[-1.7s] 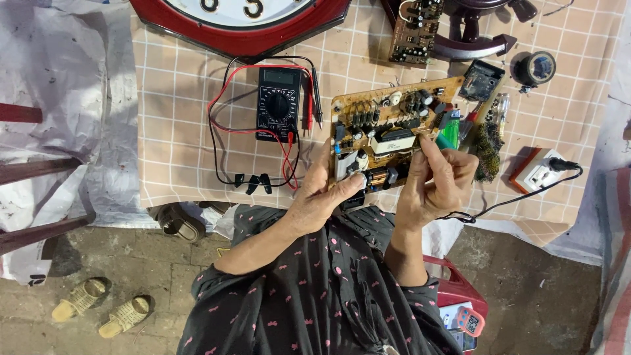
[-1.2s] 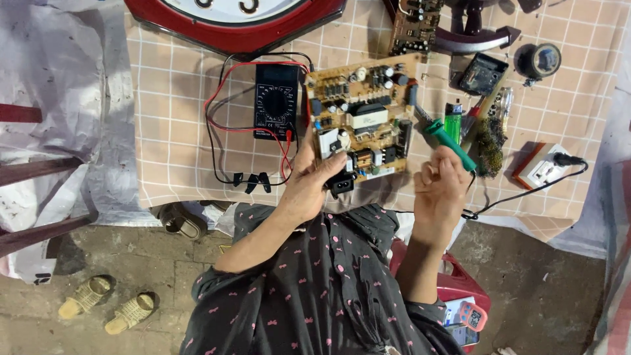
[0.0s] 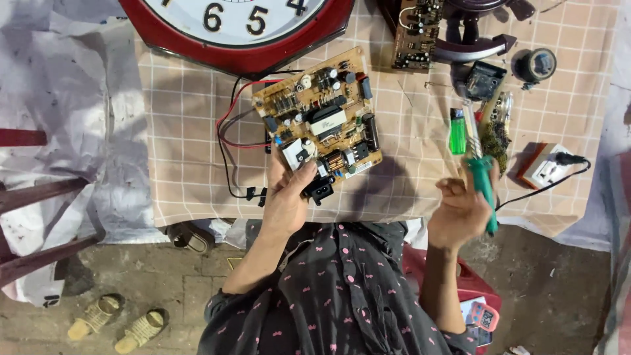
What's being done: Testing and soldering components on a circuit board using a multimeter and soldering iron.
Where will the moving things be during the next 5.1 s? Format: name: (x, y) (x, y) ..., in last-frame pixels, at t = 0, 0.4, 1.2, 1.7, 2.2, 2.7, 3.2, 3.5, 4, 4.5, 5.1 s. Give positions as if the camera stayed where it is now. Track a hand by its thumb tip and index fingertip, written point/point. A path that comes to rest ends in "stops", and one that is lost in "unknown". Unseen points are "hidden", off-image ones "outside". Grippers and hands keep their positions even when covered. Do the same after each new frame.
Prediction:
large tan circuit board with white transformer: (321, 120) (348, 124) (357, 132) (359, 133) (358, 133) (358, 132) (361, 133) (362, 131) (363, 130) (364, 129) (382, 143)
green-handled soldering iron: (478, 166) (454, 208) (445, 202) (439, 207) (451, 210) (442, 211) (458, 208) (444, 204) (476, 171) (449, 134) (449, 134)
left hand: (312, 166)/(282, 130) (337, 179)/(312, 145) (342, 177)/(313, 135) (347, 176)/(318, 134) (347, 177)/(318, 135) (348, 178)/(315, 135) (351, 175)/(317, 133) (352, 173)/(320, 133) (356, 172)/(321, 131) (357, 172)/(326, 129) (371, 186)/(336, 142)
right hand: (477, 192)/(475, 166) (464, 242)/(464, 211) (457, 241)/(458, 210) (450, 245)/(449, 217) (471, 243)/(468, 213) (464, 242)/(460, 214) (478, 238)/(476, 208) (467, 234)/(462, 203) (493, 200)/(482, 169) (451, 165)/(435, 149) (406, 152)/(415, 138)

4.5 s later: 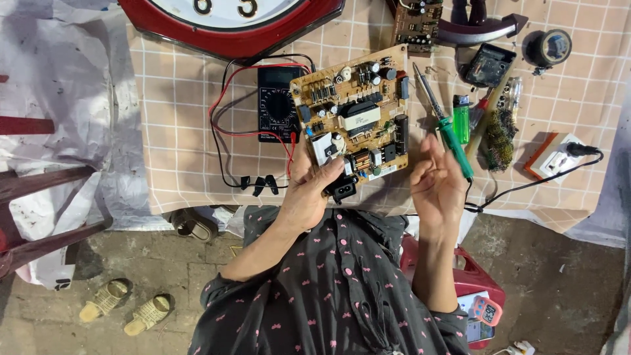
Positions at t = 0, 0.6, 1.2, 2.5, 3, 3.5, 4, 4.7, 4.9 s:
large tan circuit board with white transformer: (355, 117) (373, 131) (377, 133) (374, 140) (364, 127) (371, 131) (370, 126) (366, 114) (363, 114)
left hand: (346, 162)/(315, 117) (360, 177)/(327, 130) (367, 181)/(329, 129) (362, 185)/(323, 135) (352, 173)/(322, 127) (358, 180)/(324, 133) (359, 161)/(332, 121) (362, 141)/(329, 109) (354, 139)/(330, 109)
right hand: (450, 155)/(433, 139) (398, 141)/(407, 127) (393, 141)/(398, 141) (397, 147)/(400, 149) (428, 149)/(419, 142) (410, 154)/(388, 147) (450, 161)/(450, 140) (415, 154)/(415, 139) (412, 152)/(410, 140)

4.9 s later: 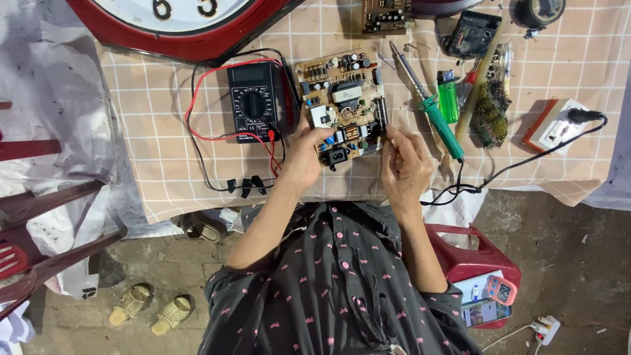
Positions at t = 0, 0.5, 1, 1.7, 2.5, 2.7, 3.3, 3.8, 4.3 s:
large tan circuit board with white transformer: (341, 105) (353, 117) (353, 123) (354, 132) (363, 143) (365, 143) (344, 136) (344, 132) (327, 123)
left hand: (332, 131)/(308, 103) (339, 167)/(322, 118) (342, 174)/(312, 122) (339, 174)/(337, 151) (345, 178)/(345, 159) (349, 178)/(347, 164) (338, 162)/(335, 142) (336, 162)/(332, 141) (326, 159)/(317, 140)
right hand: (391, 140)/(387, 128) (379, 159)/(385, 123) (363, 172)/(371, 133) (409, 153)/(424, 114) (381, 153)/(389, 143) (380, 150)/(390, 138) (359, 143)/(395, 135) (363, 133)/(396, 123) (462, 149)/(454, 147)

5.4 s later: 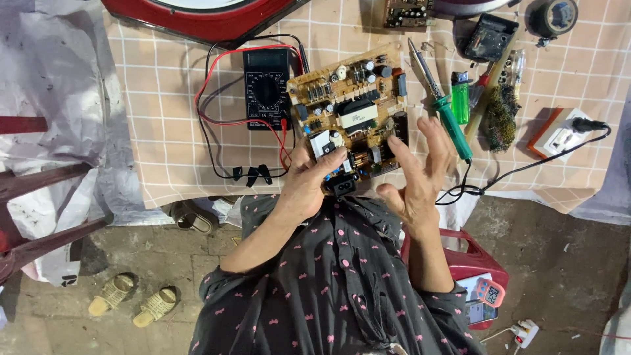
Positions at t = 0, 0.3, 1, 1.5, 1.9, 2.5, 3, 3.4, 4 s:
large tan circuit board with white transformer: (351, 115) (355, 117) (354, 113) (312, 89) (316, 84) (315, 93) (318, 91) (328, 98) (341, 110)
green-handled soldering iron: (442, 103) (442, 103) (442, 103) (442, 103) (442, 103) (453, 110) (470, 151) (479, 169) (460, 167)
left hand: (345, 155)/(336, 133) (352, 154)/(342, 131) (351, 145)/(342, 124) (312, 123)/(299, 108) (321, 128)/(306, 112) (316, 139)/(301, 117) (316, 137)/(304, 114) (319, 147)/(310, 123) (330, 152)/(325, 136)
right hand: (375, 196)/(389, 138) (370, 179)/(373, 126) (383, 156)/(374, 117) (458, 137)/(480, 118) (453, 164)/(442, 165) (474, 145)/(447, 133) (495, 168)/(495, 150) (510, 185)/(502, 176) (491, 187)/(477, 182)

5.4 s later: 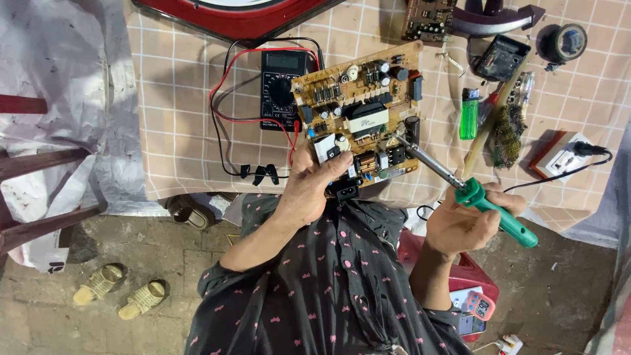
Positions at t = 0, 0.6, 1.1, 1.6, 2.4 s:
green-handled soldering iron: (468, 191) (458, 193) (457, 195) (455, 195) (439, 210)
left hand: (346, 160)/(339, 147) (350, 161)/(348, 149) (352, 161)/(346, 146) (353, 160)/(350, 148) (350, 158)/(343, 134)
right hand: (495, 211)/(498, 203) (483, 212)/(486, 200) (482, 213)/(483, 204) (481, 212)/(482, 202) (456, 236)/(464, 227)

